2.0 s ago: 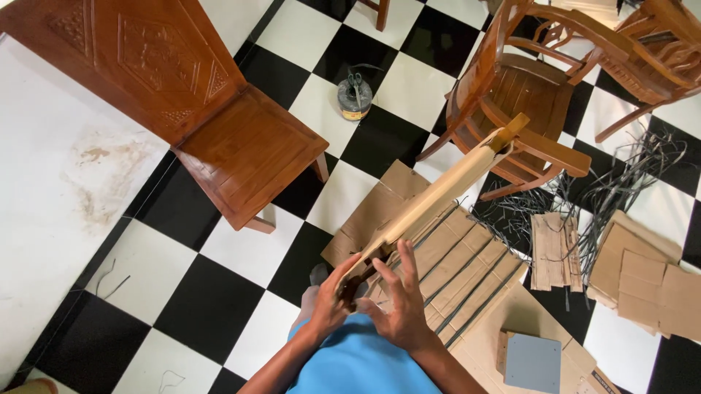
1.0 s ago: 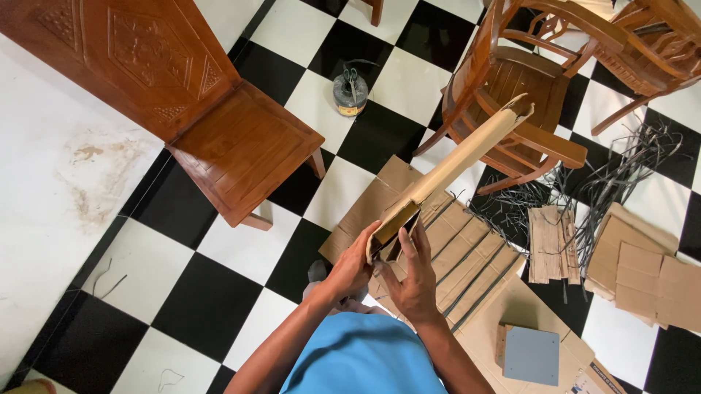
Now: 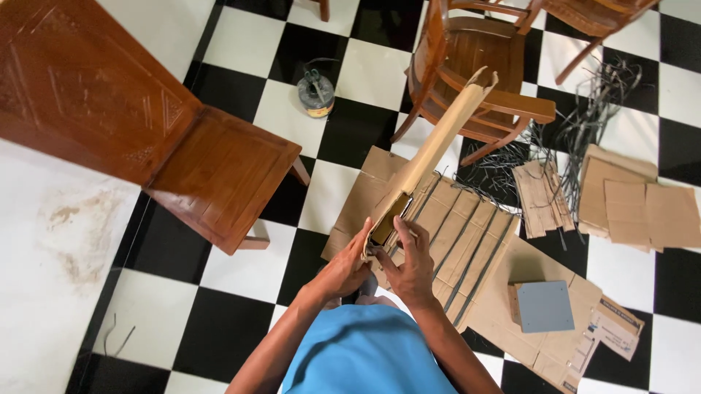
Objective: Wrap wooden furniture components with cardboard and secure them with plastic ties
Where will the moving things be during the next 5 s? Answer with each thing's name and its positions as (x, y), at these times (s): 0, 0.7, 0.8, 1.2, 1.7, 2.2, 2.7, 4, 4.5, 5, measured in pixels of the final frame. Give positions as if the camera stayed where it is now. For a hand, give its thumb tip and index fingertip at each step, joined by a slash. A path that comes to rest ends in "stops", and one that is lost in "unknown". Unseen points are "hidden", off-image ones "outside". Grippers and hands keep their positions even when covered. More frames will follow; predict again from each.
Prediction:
large folded cardboard sheet: (429, 155) (424, 160) (422, 161) (413, 164) (373, 152) stops
left hand: (365, 270)/(371, 219) (368, 259)/(377, 207) (368, 258)/(376, 208) (354, 271)/(355, 225) (285, 306)/(285, 298) (289, 298)/(287, 293) (324, 316)/(322, 309) (382, 289)/(371, 289) (470, 317)/(463, 312) (435, 296)/(426, 297)
right hand: (374, 248)/(397, 216) (374, 254)/(393, 221) (372, 254)/(392, 222) (348, 269)/(364, 249) (358, 332)/(366, 321) outside outside outside outside (534, 367)/(524, 364)

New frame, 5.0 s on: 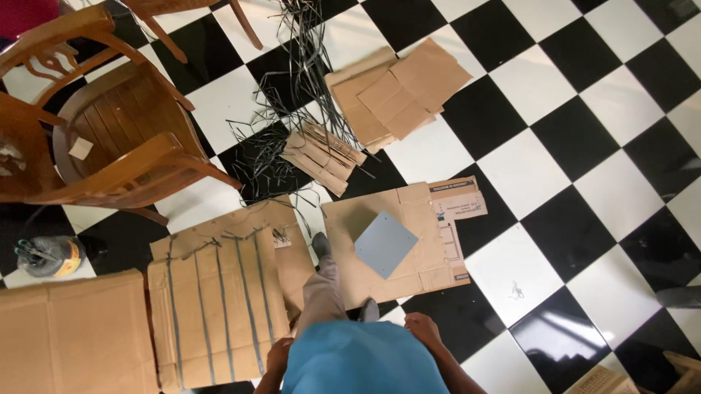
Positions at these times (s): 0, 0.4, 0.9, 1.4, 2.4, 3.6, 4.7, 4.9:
left hand: (296, 341)/(296, 343) (276, 263)/(275, 265) (295, 221)/(294, 227) (302, 208)/(302, 208) (325, 141)/(325, 139) (339, 145)/(339, 142) (322, 150)/(318, 149) (325, 142)/(321, 143)
right hand: (407, 322)/(404, 322) (406, 262)/(404, 264) (394, 229)/(393, 233) (393, 172)/(393, 179) (338, 138)/(343, 128) (338, 138)/(342, 139) (331, 133)/(333, 137) (329, 135)/(333, 136)

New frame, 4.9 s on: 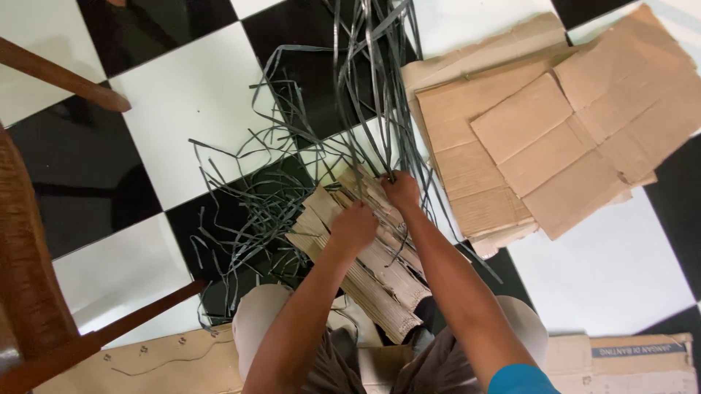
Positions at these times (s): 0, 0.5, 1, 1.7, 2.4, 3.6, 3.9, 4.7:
bundle of dark plastic ties: (378, 109) (385, 108) (395, 106) (389, 114) (408, 130) hidden hidden outside
left hand: (373, 220)/(363, 213) (384, 235)/(371, 218) (385, 227)/(371, 202) (407, 221)/(403, 204) (464, 389)/outside unknown
right hand: (382, 181)/(388, 182) (386, 179)/(395, 178) (406, 158)/(412, 161) (390, 174)/(389, 185) (442, 243)/(421, 266) unknown

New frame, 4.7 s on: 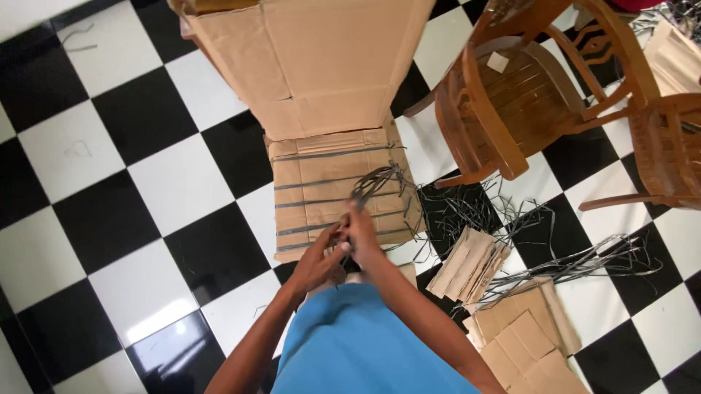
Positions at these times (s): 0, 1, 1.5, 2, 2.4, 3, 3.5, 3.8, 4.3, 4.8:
bundle of dark plastic ties: (368, 192) (334, 177) (322, 158) (333, 144) (333, 138) (331, 145) stops
single dark plastic tie: hidden hidden hidden hidden hidden (263, 137) (233, 115) (224, 98) (215, 72) (201, 14)
left hand: (350, 248)/(341, 227) (292, 212)/(294, 214) (265, 181)/(264, 192) (275, 176)/(273, 182) (266, 163)/(261, 154) (255, 137)/(262, 145) (216, 109)/(237, 98) (201, 107)/(201, 107) (191, 59)/(192, 62) outside/(193, 2)
right hand: (356, 201)/(346, 204) (312, 196)/(313, 203) (275, 178)/(276, 187) (284, 171)/(287, 179) (282, 168)/(281, 173) (238, 145)/(237, 143) (215, 126)/(214, 128) (236, 107)/(229, 106) (265, 120)/(284, 119) (203, 25)/(206, 28)

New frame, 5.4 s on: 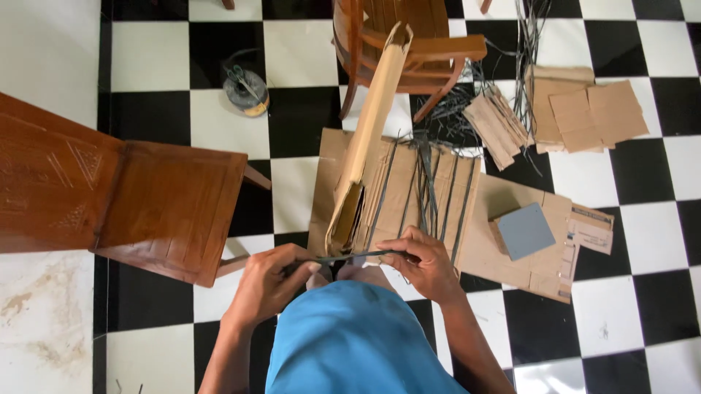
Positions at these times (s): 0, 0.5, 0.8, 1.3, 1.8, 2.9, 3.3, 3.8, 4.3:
single dark plastic tie: (350, 256) (357, 202) (353, 159) (369, 51) (380, 88) (372, 133) (370, 144) (375, 166) (367, 177)
left hand: (317, 267)/(312, 267) (324, 207)/(317, 218) (324, 161)/(318, 166) (340, 52)/(348, 65) (357, 84)/(359, 95) (334, 159)/(339, 165) (323, 193)/(329, 200) (319, 225)/(324, 228) (305, 248)/(312, 249)
right hand: (383, 256)/(378, 243) (392, 201)/(388, 200) (386, 170)/(385, 175) (388, 84)/(389, 74) (382, 100)/(382, 86) (367, 168)/(364, 153) (364, 194)/(358, 177) (364, 224)/(362, 206) (354, 255)/(351, 239)

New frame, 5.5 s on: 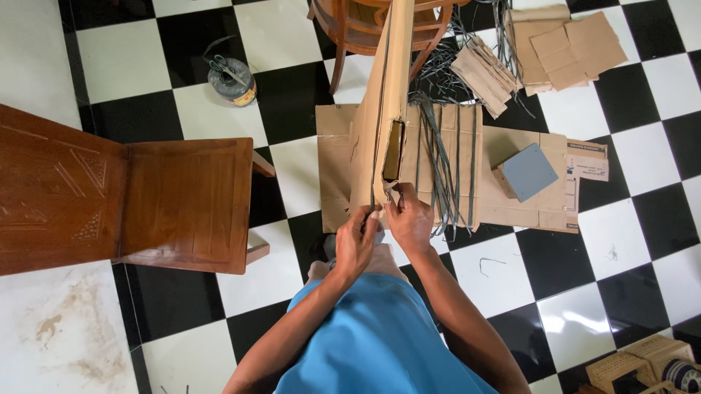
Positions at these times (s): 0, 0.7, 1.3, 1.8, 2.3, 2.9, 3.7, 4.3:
single dark plastic tie: (378, 142) (395, 164) (381, 182) (375, 180) (385, 204) (381, 208) (374, 199) (376, 218)
left hand: (374, 215)/(380, 209) (375, 207)/(390, 211) (372, 205)/(385, 219) (385, 221)/(385, 226) (383, 222)/(386, 224) (375, 218)/(370, 236) (365, 197)/(377, 207) (369, 232)/(356, 248)
right hand: (388, 195)/(394, 192) (391, 242)/(388, 241) (371, 281)/(376, 284) (371, 209)/(377, 202) (394, 213)/(385, 216) (385, 219)/(379, 212) (382, 207)/(386, 218) (381, 220)/(384, 225)

